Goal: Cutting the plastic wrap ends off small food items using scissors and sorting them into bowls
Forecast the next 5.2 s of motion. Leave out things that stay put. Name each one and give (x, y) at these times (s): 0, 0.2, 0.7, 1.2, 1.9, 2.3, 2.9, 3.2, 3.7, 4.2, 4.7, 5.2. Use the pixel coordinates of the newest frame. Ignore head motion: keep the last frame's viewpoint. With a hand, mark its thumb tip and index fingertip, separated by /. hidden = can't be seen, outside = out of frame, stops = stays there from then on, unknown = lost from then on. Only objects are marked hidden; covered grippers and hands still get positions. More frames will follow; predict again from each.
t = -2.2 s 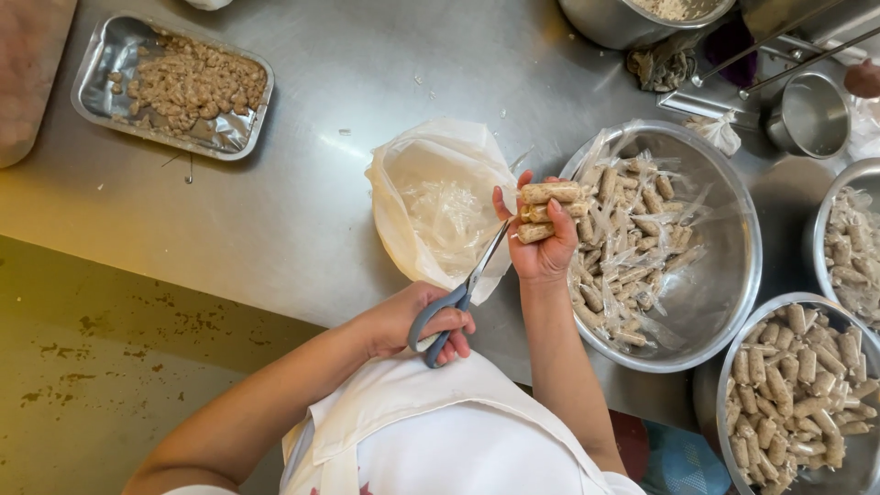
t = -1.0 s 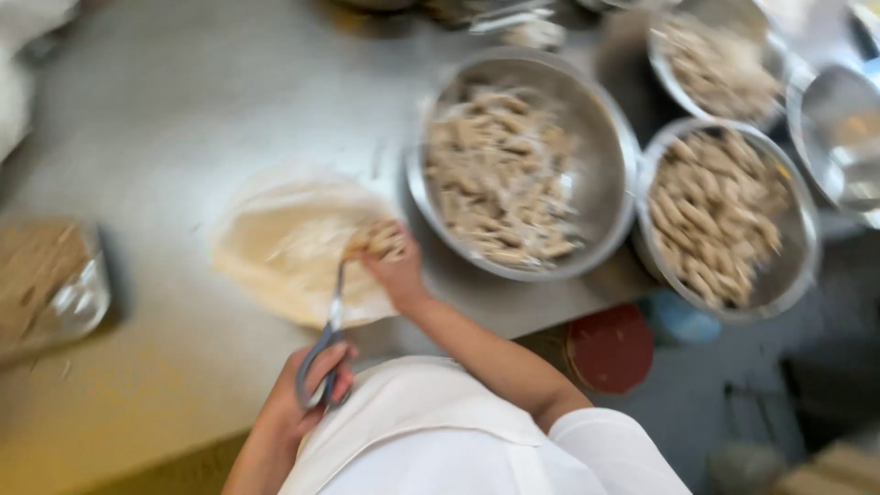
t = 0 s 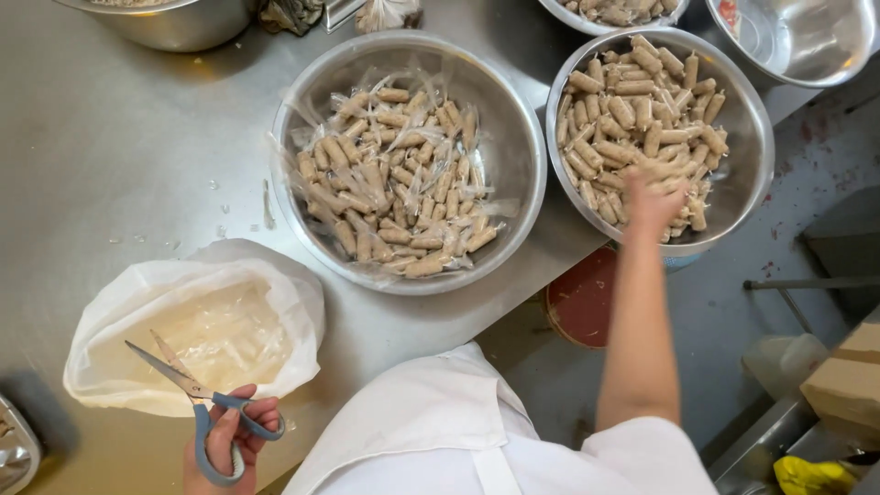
blue-handled scissors: (206, 401) (234, 371) (281, 372) (294, 366) (305, 366) (300, 371) (323, 380) (279, 389) (228, 442) (194, 460) (180, 477) (203, 464)
bunch of small plastic-wrapped sausages: hidden hidden (469, 125) (337, 119) (399, 173) (420, 79) (360, 150) (284, 269) (238, 328) (220, 370) (231, 366) (240, 352)
left hand: (235, 410)/(251, 392) (264, 374)/(275, 363) (308, 367)/(312, 360) (324, 363)/(323, 357) (331, 362)/(328, 354) (327, 368)/(324, 360) (344, 391)/(327, 373) (306, 413)/(292, 409) (249, 477)/(243, 474) outside/(207, 488) outside outside/(223, 494)
right hand: (634, 195)/(662, 174) (588, 123)/(634, 111) (460, 145)/(467, 129) (350, 133)/(339, 124) (407, 199)/(400, 161) (411, 97)/(415, 66) (357, 186)/(355, 142) (292, 303)/(266, 263) (254, 357)/(223, 323) (235, 384)/(193, 353) (248, 376)/(215, 338) (259, 365)/(234, 328)

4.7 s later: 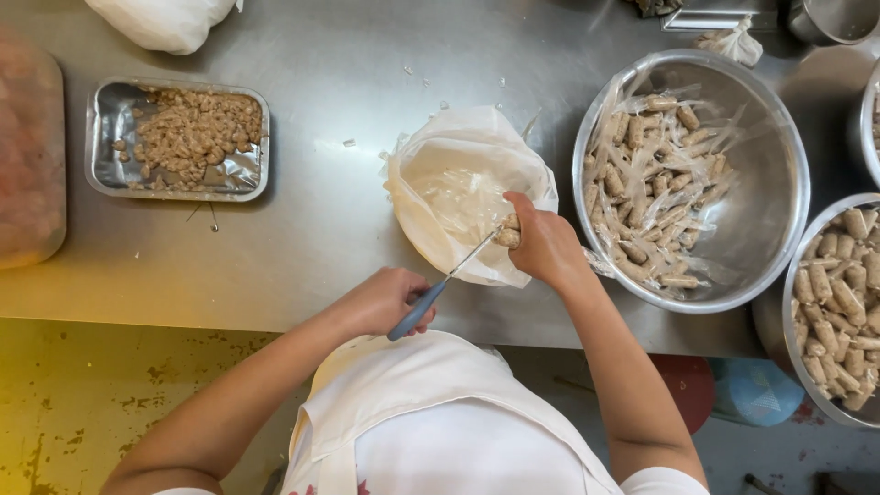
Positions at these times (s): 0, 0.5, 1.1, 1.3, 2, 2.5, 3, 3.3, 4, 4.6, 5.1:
blue-handled scissors: (440, 285) (456, 288) (460, 284) (515, 306) (510, 286) (497, 285) (484, 284) (479, 295) (438, 257) (586, 256) (585, 261)
bunch of small plastic-wrapped sausages: (509, 231) (521, 226) (544, 197) (573, 167) (566, 182) (563, 184) (544, 199) (539, 203) (772, 312) hidden hidden
left hand: (434, 320)/(429, 316) (456, 325)/(448, 321) (477, 316)/(477, 324) (527, 336)/(526, 345) (527, 304)/(525, 318) (516, 307)/(511, 316) (499, 302)/(499, 313) (494, 319)/(496, 327) (446, 273)/(451, 282) (600, 275)/(594, 280) (603, 276)/(596, 280)
right hand: (521, 248)/(510, 201) (532, 247)/(526, 204) (529, 221)/(527, 194) (573, 159)/(572, 142) (566, 168)/(567, 152) (561, 175)/(562, 157) (546, 187)/(544, 176) (539, 188)/(543, 181) (789, 290)/(772, 314) (680, 238)/(686, 237) (694, 148)/(705, 145)

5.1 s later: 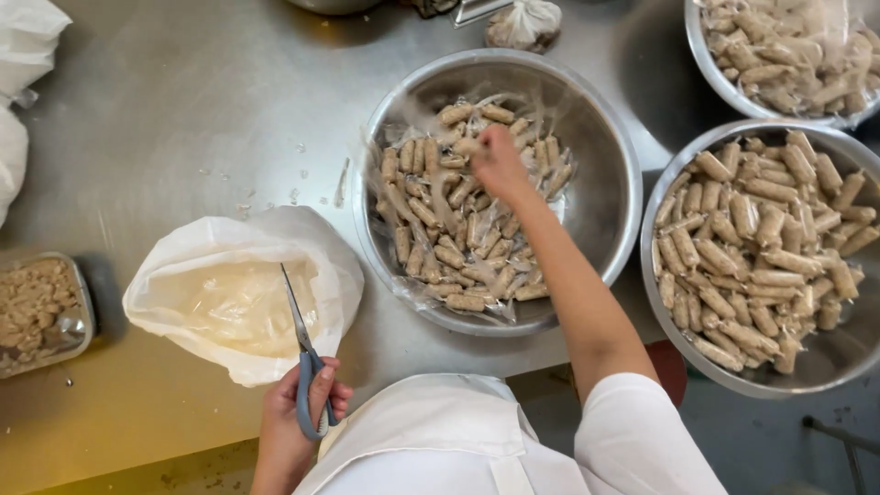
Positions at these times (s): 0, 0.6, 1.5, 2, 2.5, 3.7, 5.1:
blue-handled scissors: (308, 357) (303, 361) (313, 343) (311, 369) (253, 397) (199, 436) (191, 442)
bunch of small plastic-wrapped sausages: (470, 146) (539, 160) (514, 118) (410, 180) (304, 304) (259, 322) (283, 338)
left hand: (328, 369)/(338, 367) (328, 372)/(335, 368) (334, 356)/(340, 353) (325, 395)/(322, 369) (258, 434)/(258, 422) (197, 475)/(203, 468) (204, 460)/(210, 465)
right hand: (477, 161)/(482, 156) (528, 184)/(543, 179) (490, 146)/(496, 122) (395, 212)/(398, 178) (309, 340)/(300, 301) (274, 339)/(263, 315) (298, 344)/(291, 326)

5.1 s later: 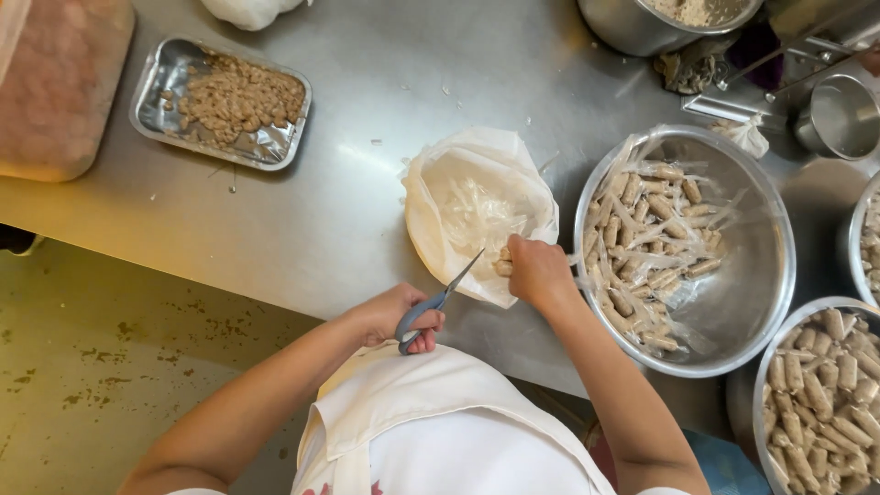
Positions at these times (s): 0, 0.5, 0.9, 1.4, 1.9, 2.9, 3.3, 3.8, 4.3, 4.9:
blue-handled scissors: (436, 302) (499, 315) (505, 307) (494, 300) (492, 297) (469, 292) (451, 276) (583, 315) (667, 332) (635, 335)
bunch of small plastic-wrapped sausages: (505, 263) (597, 194) (585, 211) (570, 220) (570, 215) (548, 234) (606, 275) (852, 445) hidden hidden
left hand: (445, 323)/(439, 331) (506, 342)/(505, 353) (517, 327)/(513, 342) (507, 326)/(500, 335) (499, 327)/(493, 331) (478, 313)/(476, 324) (459, 294)/(457, 305) (590, 336)/(584, 333) (674, 356)/(660, 349) (643, 357)/(632, 347)
right hand: (520, 275)/(517, 258) (597, 188)/(597, 168) (588, 202)/(590, 183) (570, 210)/(570, 192) (575, 207)/(572, 197) (540, 221)/(548, 235) (604, 270)/(619, 272) (837, 419)/(871, 454) outside (695, 267)/(697, 266)

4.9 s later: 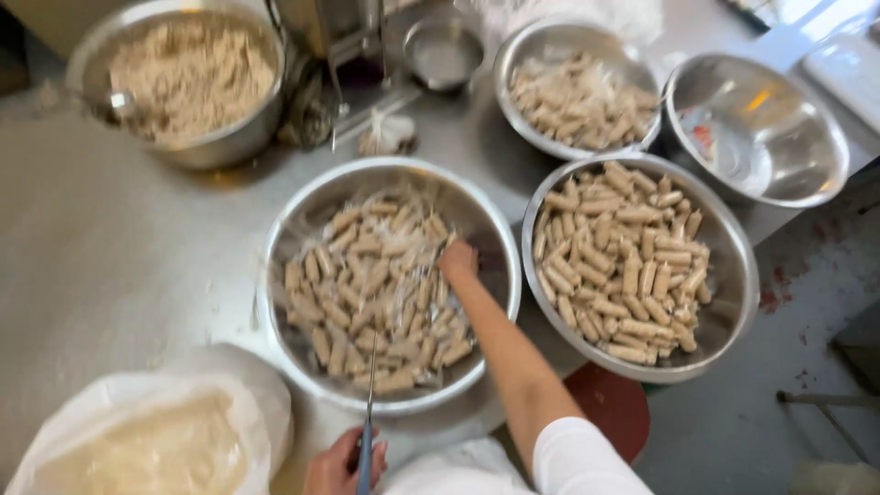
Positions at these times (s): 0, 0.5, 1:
blue-handled scissors: (367, 428) (359, 422) (350, 417)
right hand: (449, 254)/(454, 249) (431, 263)/(437, 253) (422, 291)/(430, 273)

